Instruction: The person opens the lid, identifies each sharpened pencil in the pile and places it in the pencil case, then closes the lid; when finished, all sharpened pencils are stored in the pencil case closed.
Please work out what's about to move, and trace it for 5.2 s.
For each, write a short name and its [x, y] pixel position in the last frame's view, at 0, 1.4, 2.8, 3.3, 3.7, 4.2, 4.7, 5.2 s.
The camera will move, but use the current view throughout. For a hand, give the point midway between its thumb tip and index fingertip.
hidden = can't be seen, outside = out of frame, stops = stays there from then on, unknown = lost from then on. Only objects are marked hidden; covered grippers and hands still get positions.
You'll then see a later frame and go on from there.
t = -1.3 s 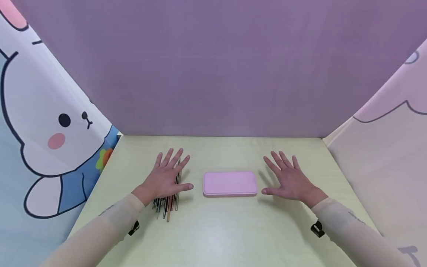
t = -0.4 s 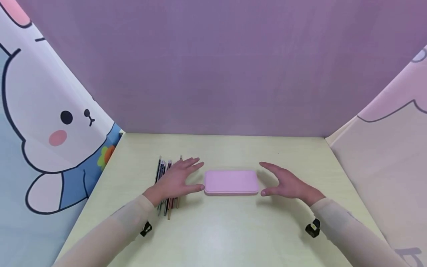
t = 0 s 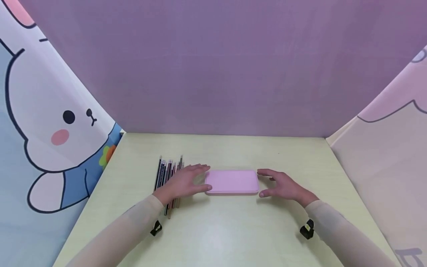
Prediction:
left hand: [209, 177] [219, 187] [229, 188] [231, 188] [232, 186] [231, 184] stops

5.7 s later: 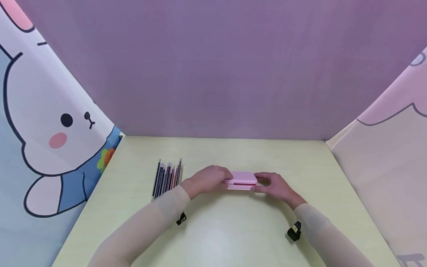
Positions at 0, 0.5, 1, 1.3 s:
left hand: [228, 184] [213, 170] [206, 161] [204, 157]

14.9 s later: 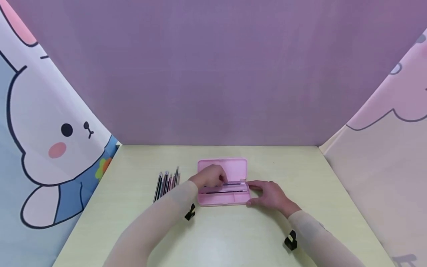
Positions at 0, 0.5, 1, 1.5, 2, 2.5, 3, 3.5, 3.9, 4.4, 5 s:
left hand: [223, 184] [225, 189] [225, 191] [223, 188] [213, 180] [184, 175] [157, 180] [153, 186] stops

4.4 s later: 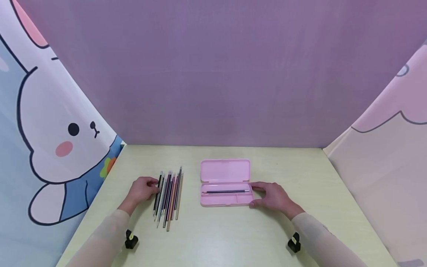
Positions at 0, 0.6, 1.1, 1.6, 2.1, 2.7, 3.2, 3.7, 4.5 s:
dark green pencil: [157, 194] [156, 191] [154, 191] [163, 181] [192, 176] [222, 185] [228, 189] stops
left hand: [156, 186] [156, 186] [154, 184] [165, 175] [195, 173] [222, 185] [229, 188] stops

